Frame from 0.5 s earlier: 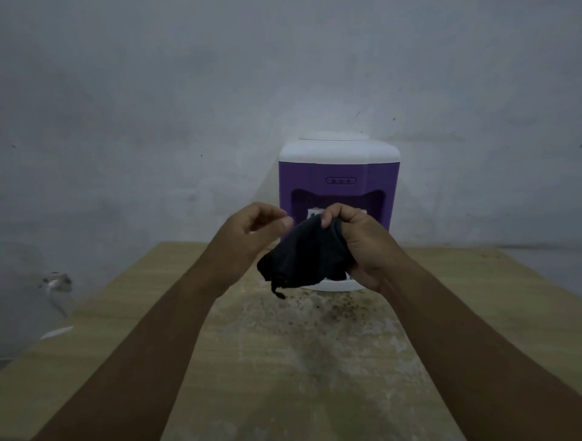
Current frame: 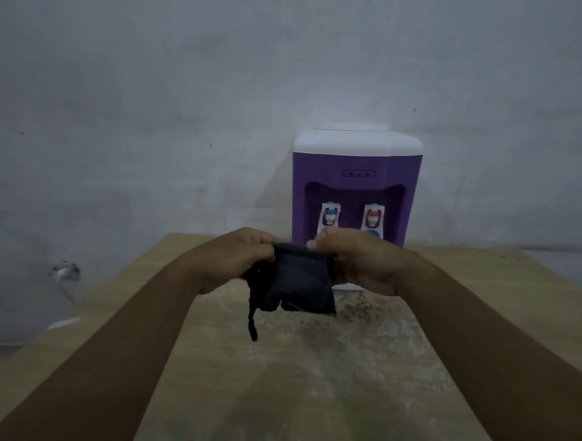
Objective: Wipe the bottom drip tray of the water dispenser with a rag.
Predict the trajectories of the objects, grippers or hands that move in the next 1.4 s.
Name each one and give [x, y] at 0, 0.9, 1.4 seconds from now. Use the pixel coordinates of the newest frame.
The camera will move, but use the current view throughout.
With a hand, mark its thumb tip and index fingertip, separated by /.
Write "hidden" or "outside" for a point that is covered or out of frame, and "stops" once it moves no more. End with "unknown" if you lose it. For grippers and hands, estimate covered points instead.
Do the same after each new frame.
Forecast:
black cloth rag: [293, 279] [209, 290] [204, 273]
left hand: [272, 253]/[300, 255] [203, 286]/[202, 287] [212, 281]/[212, 280]
right hand: [309, 251]/[315, 254] [216, 270]/[219, 272] [213, 268]/[215, 268]

